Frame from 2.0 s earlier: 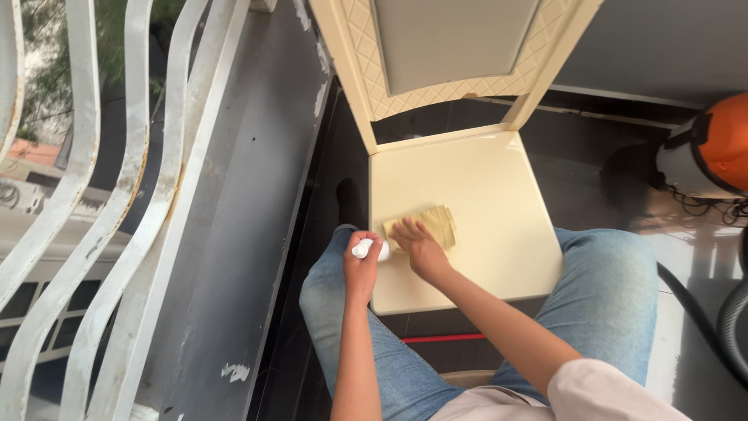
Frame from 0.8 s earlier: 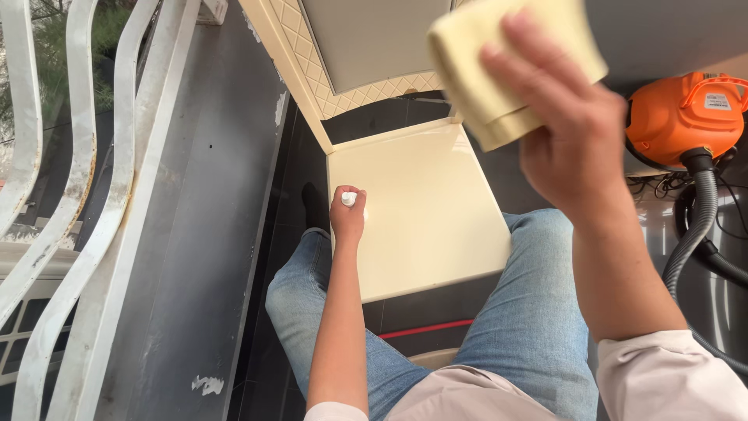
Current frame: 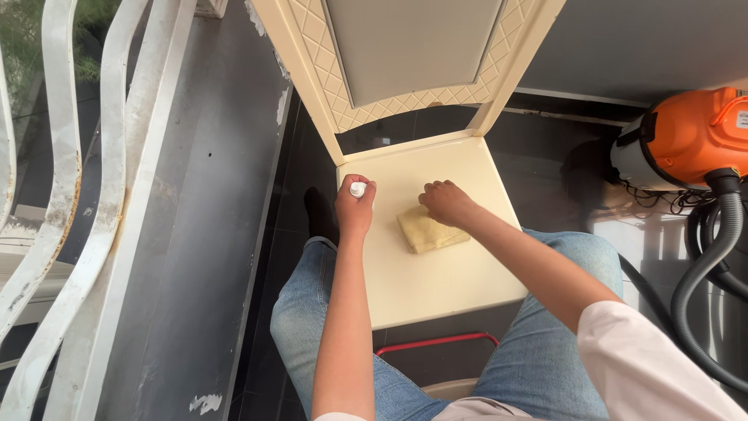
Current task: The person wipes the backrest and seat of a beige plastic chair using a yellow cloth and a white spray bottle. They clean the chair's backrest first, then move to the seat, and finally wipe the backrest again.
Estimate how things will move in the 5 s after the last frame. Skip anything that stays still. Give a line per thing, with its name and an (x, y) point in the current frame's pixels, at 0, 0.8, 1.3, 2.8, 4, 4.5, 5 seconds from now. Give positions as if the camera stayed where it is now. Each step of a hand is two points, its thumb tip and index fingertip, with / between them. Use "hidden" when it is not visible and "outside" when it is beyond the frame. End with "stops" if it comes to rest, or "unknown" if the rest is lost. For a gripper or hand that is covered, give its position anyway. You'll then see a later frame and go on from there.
yellow folded cloth: (430, 229) (426, 297) (427, 217) (451, 253) (476, 183) (440, 276) (489, 245)
white spray bottle: (358, 189) (360, 189) (362, 191) (372, 220) (385, 212) (384, 213) (378, 224)
left hand: (373, 183)/(367, 185) (375, 183)/(369, 186) (375, 182)/(369, 185) (388, 216)/(383, 216) (398, 207)/(393, 208) (400, 209)/(394, 210) (392, 221)/(387, 221)
right hand: (435, 211)/(421, 201) (450, 292)/(418, 288) (429, 236)/(403, 214) (444, 266)/(434, 243) (476, 200)/(457, 183) (466, 267)/(438, 262) (482, 253)/(474, 231)

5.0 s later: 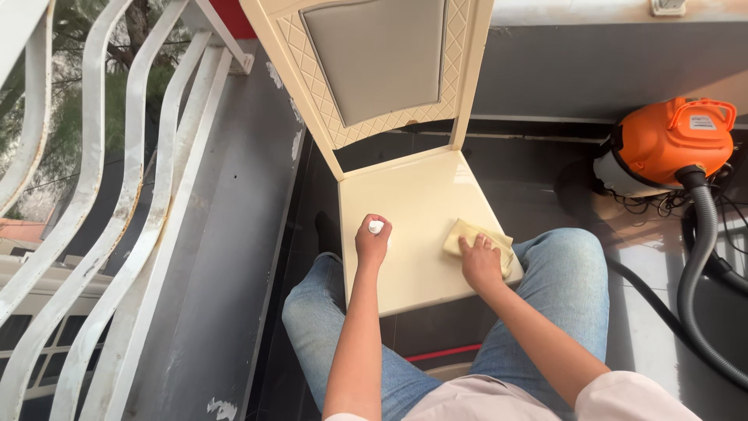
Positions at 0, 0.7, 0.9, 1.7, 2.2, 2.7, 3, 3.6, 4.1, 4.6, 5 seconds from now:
yellow folded cloth: (477, 246) (477, 229) (462, 271) (446, 280) (461, 259) (465, 191) (435, 288) (462, 192) (459, 236) (438, 297) (466, 202)
white spray bottle: (376, 227) (371, 223) (372, 226) (373, 231) (370, 230) (374, 231) (373, 223) (377, 216) (383, 217) (385, 240) (371, 256)
left hand: (388, 224)/(384, 225) (384, 224)/(380, 225) (384, 223)/(380, 224) (386, 228)/(381, 228) (382, 223)/(378, 223) (383, 224)/(380, 224) (385, 222)/(381, 222) (388, 213)/(384, 214) (395, 214)/(391, 215) (398, 233)/(393, 233) (383, 250)/(378, 251)
right hand: (471, 253)/(464, 234) (476, 239)/(460, 226) (472, 275)/(453, 265) (466, 287)/(450, 277) (456, 267)/(446, 251) (467, 213)/(456, 203) (441, 298)/(424, 293) (452, 200)/(445, 185) (470, 225)/(446, 225) (436, 304)/(425, 296) (481, 217)/(464, 205)

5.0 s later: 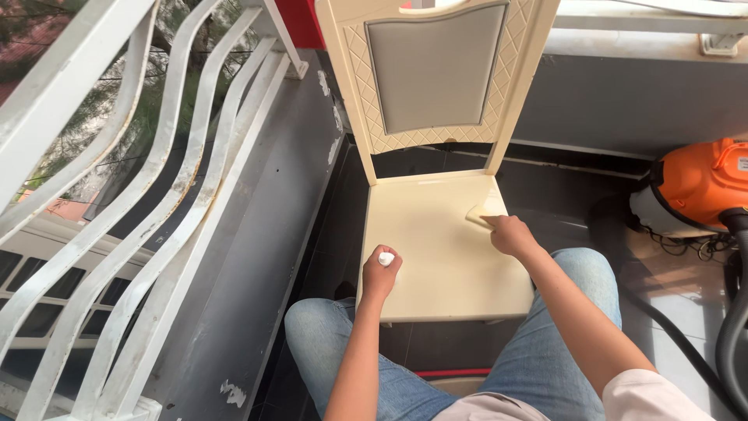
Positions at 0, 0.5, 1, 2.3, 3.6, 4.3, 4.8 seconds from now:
yellow folded cloth: (482, 218) (436, 281) (426, 283) (338, 25) (363, 29) (446, 145) hidden
white spray bottle: (386, 258) (378, 251) (379, 248) (378, 241) (372, 239) stops
left hand: (398, 254)/(393, 255) (389, 247)/(385, 246) (387, 241)/(383, 239) (388, 233)/(383, 232) stops
right hand: (495, 233)/(479, 220) (445, 271)/(431, 262) (426, 289)/(413, 286) (349, 35)/(324, 6) (362, 44)/(342, 15) (455, 138)/(452, 130) unknown

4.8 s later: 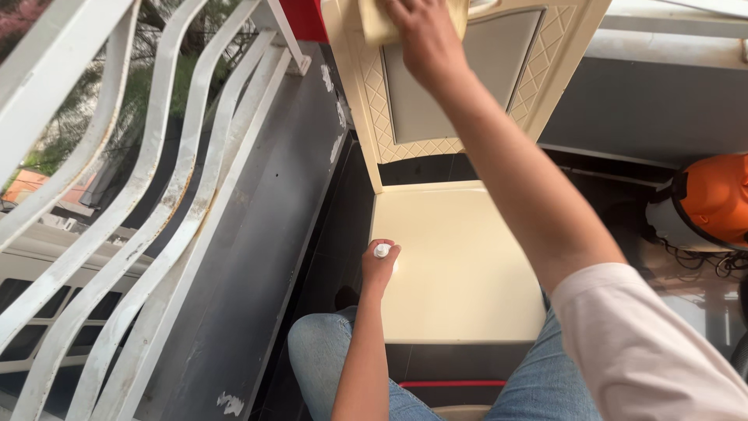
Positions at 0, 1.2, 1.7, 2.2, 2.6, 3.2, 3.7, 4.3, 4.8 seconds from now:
yellow folded cloth: hidden (441, 96) (440, 146) (477, 57) (465, 194) (505, 39) (489, 171) (537, 69) (535, 166)
white spray bottle: (382, 251) (386, 252) (389, 247) (397, 246) (397, 243) (401, 244) stops
left hand: (398, 247)/(394, 247) (402, 247)/(397, 246) (406, 243)/(399, 242) (412, 244)/(406, 242) (414, 242)/(408, 241) stops

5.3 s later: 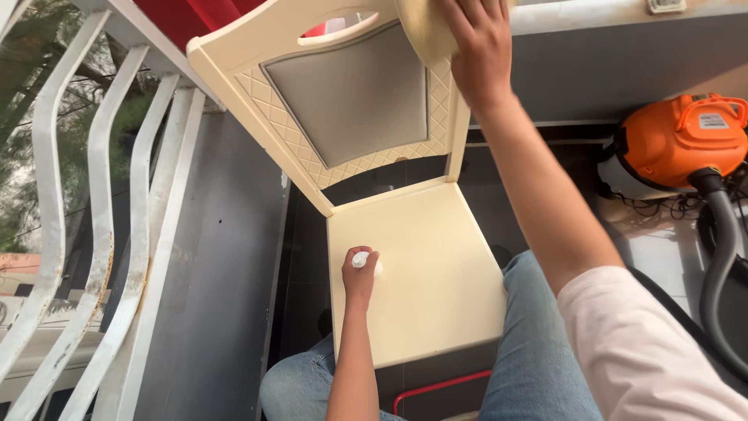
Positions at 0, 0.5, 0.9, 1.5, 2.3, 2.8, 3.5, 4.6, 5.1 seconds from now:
yellow folded cloth: (478, 181) (482, 198) (512, 6) (458, 187) (450, 169) (451, 188) outside hidden (270, 46)
white spray bottle: (362, 261) (365, 261) (365, 266) (368, 267) (375, 262) (373, 258) (381, 258) (404, 262) (400, 274)
left hand: (377, 254)/(372, 254) (379, 253)/(374, 252) (379, 257)/(374, 256) (379, 259)/(375, 257) (385, 254)/(381, 254) (382, 249)/(379, 249) (393, 251)/(389, 250) (418, 260)/(410, 257) (414, 271)/(405, 267)

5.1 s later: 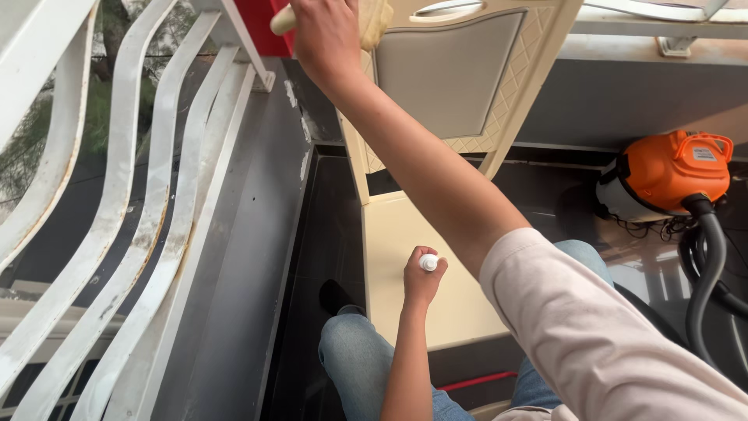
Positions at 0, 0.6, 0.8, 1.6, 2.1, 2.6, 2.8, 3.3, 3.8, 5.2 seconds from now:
yellow folded cloth: (351, 21) (404, 178) (474, 167) (362, 124) (450, 250) (459, 272) (426, 213) (342, 106) (444, 261) (420, 251)
white spray bottle: (429, 263) (423, 274) (412, 269) (405, 252) (400, 254) (397, 263) (398, 259) (395, 251) (395, 259) (397, 276)
left hand: (444, 261)/(434, 257) (437, 270)/(427, 267) (427, 268)/(418, 265) (418, 251)/(410, 250) (413, 253)/(406, 251) (411, 258)/(403, 257) (411, 253)/(403, 252) (409, 247)/(401, 246) (411, 259)/(403, 258) (413, 278)/(406, 277)
right hand: (303, 23)/(296, 11) (402, 186)/(382, 182) (475, 158)/(473, 141) (359, 145)/(335, 121) (453, 273)/(430, 253) (462, 290)/(440, 266) (446, 223)/(429, 204) (347, 121)/(323, 90) (452, 285)/(429, 267) (437, 253)/(423, 245)

